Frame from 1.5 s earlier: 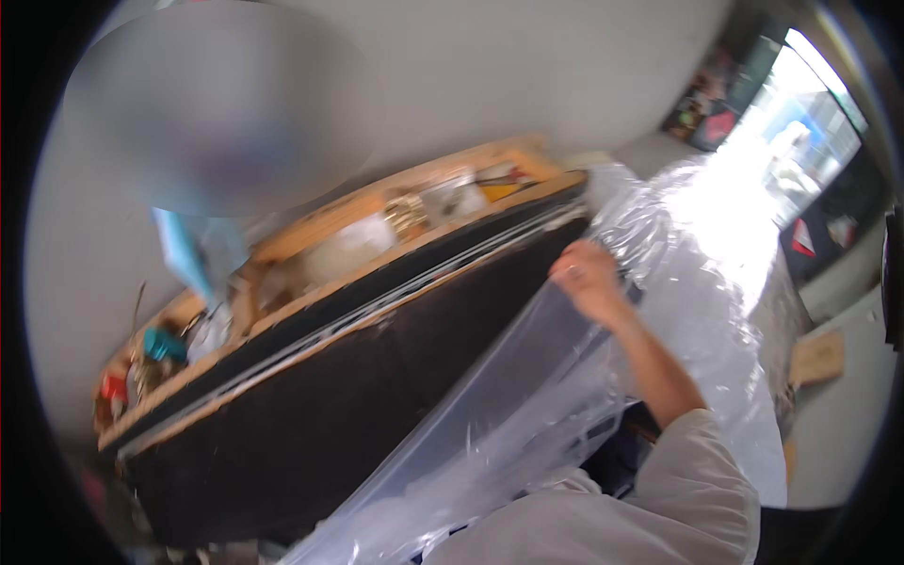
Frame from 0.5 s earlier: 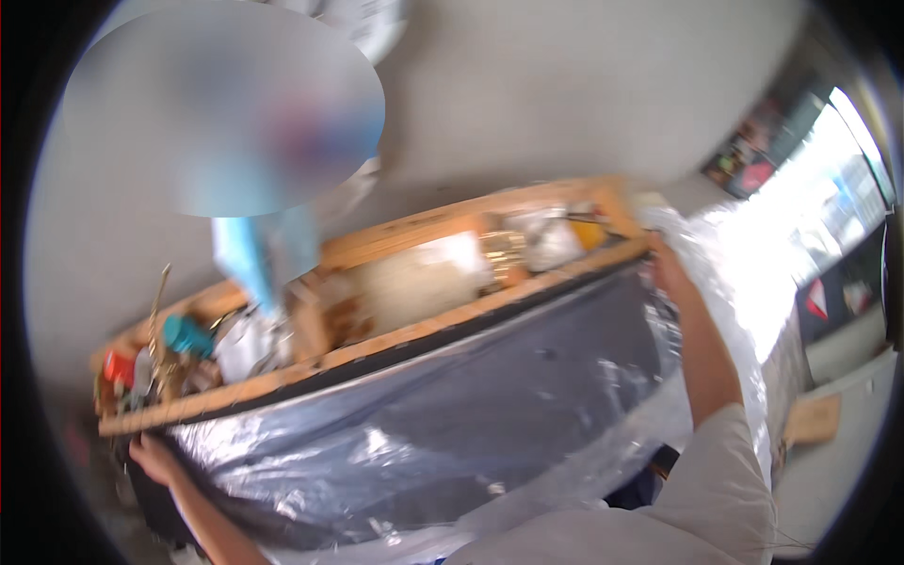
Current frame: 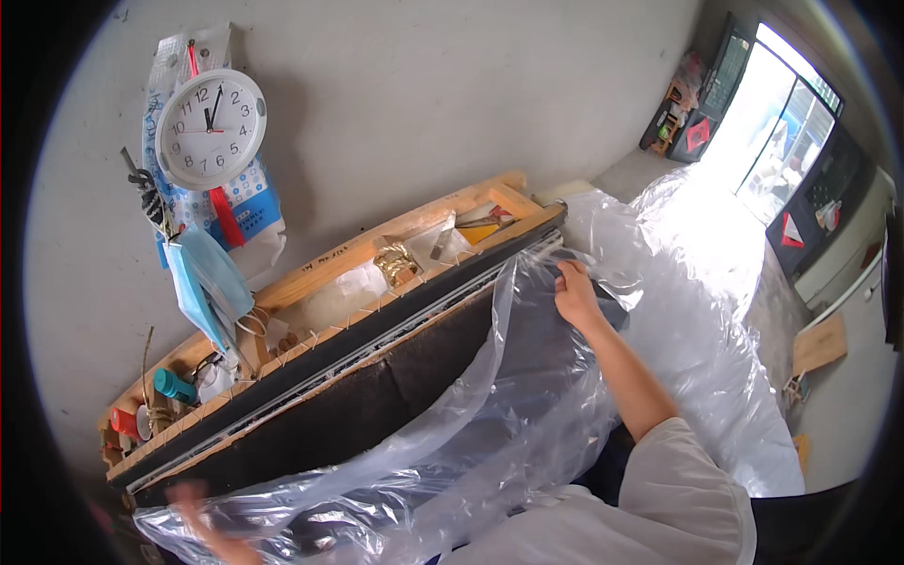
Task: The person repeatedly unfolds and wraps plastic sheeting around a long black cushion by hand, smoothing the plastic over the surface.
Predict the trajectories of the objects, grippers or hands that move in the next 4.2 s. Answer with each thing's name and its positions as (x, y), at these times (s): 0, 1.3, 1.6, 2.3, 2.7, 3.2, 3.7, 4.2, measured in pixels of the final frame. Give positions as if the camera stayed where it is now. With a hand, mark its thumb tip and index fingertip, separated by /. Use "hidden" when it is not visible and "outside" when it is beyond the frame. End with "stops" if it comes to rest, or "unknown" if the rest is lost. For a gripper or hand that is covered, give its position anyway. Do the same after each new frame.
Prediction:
clear plastic sheeting: (501, 431) (595, 334) (594, 352) (417, 479) (460, 427) (495, 431) (658, 333) (537, 435)
left hand: (237, 543)/(210, 527) (318, 434)/(330, 424) (206, 503)/(215, 505) (216, 522)/(226, 525) (381, 541)/(384, 539) (408, 530)/(414, 529) (387, 447)/(398, 457) (236, 502)/(243, 512)
right hand: (548, 280)/(550, 264) (542, 373)/(541, 367) (518, 332)/(521, 315) (528, 359)/(498, 343) (504, 511)/(498, 495) (545, 430)/(544, 411) (787, 294)/(784, 283) (624, 327)/(618, 299)

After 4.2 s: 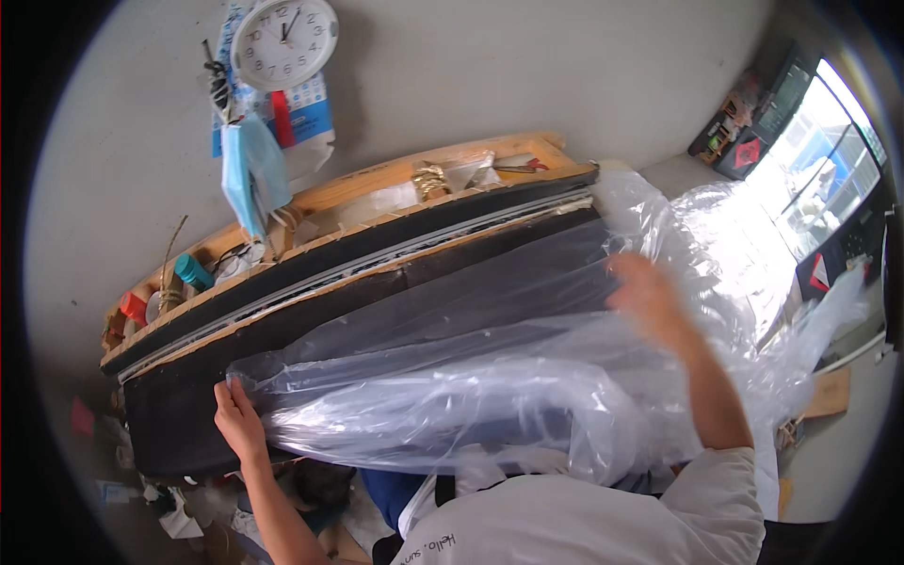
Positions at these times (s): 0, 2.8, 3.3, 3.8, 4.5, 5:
clear plastic sheeting: (544, 367) (562, 375) (547, 386) (353, 406) (351, 355) (546, 332)
right hand: (650, 291)/(649, 261) (581, 256)/(584, 241) (552, 290)/(553, 269) (616, 181)/(618, 176) (620, 192)/(621, 185) (593, 212)/(601, 200)

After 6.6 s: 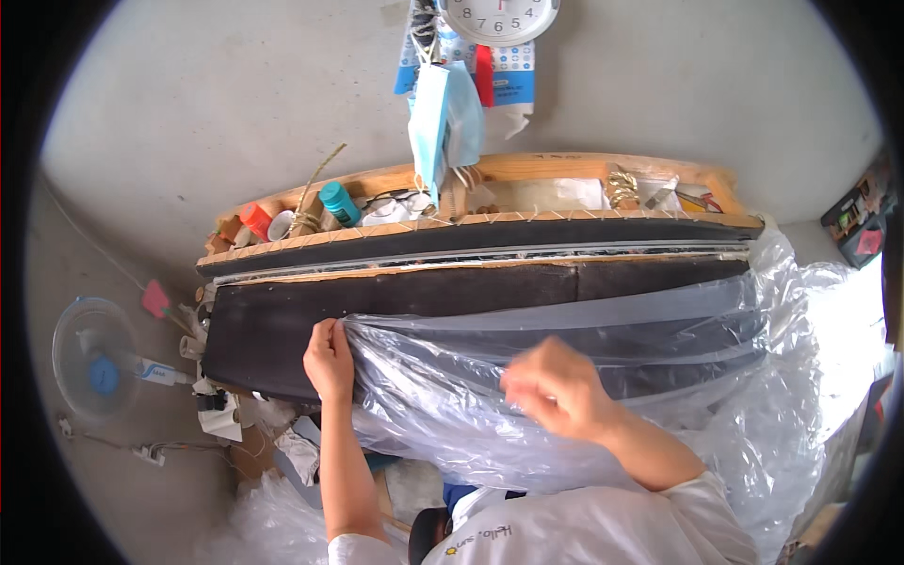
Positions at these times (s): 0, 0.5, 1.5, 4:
clear plastic sheeting: (579, 374) (625, 397) (645, 445) (636, 397)
right hand: (515, 398)/(514, 387) (761, 337)/(766, 331) (747, 365)/(756, 355) (699, 280)/(704, 269)

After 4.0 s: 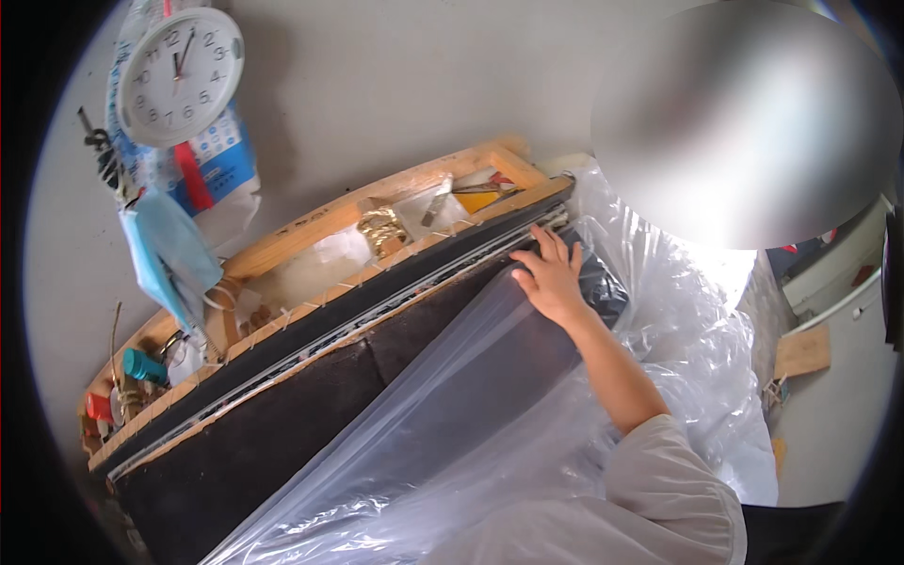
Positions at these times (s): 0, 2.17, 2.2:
clear plastic sheeting: (508, 417) (593, 380) (596, 385)
right hand: (521, 270)/(523, 255) (482, 485)/(451, 457) (490, 484)/(460, 456)

